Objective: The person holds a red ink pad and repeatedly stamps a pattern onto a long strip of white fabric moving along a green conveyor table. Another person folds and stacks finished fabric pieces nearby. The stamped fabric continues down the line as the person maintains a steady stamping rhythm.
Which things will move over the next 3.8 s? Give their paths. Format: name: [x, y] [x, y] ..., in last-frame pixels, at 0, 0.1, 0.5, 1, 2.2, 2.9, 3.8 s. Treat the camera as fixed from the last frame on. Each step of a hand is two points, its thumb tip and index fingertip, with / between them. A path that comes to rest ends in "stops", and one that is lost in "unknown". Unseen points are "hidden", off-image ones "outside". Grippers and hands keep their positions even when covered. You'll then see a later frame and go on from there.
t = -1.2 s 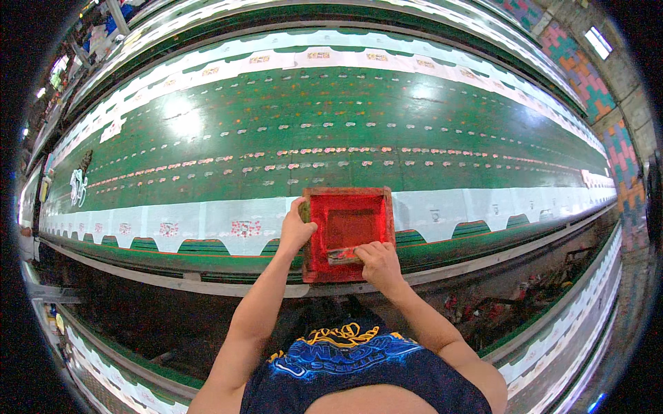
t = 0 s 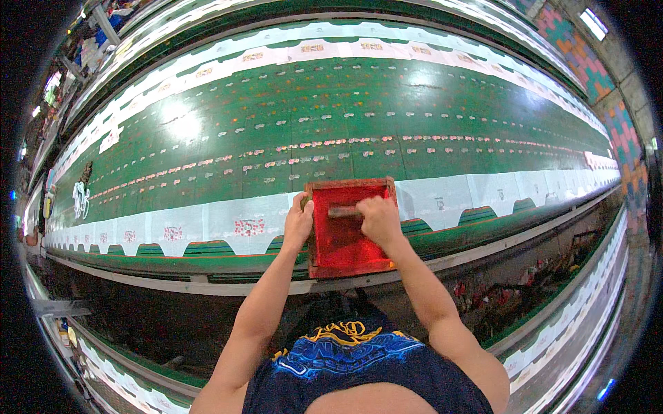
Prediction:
red screen printing frame: [352, 228] [352, 227] [357, 224] [435, 214] [431, 215] [432, 215] [456, 207]
ink-stained squeegee: [350, 211] [351, 237] [356, 248] [439, 233] [445, 234] [440, 208] [461, 226]
left hand: [312, 203]/[304, 194] [317, 208]/[304, 194] [318, 217]/[306, 191] [399, 208]/[388, 182] [401, 208]/[388, 183] [404, 210]/[390, 185] [421, 203]/[411, 177]
right hand: [365, 214]/[362, 211] [366, 243]/[360, 236] [371, 253]/[366, 244] [450, 237]/[446, 230] [455, 238]/[451, 231] [448, 214]/[446, 207] [471, 231]/[466, 224]

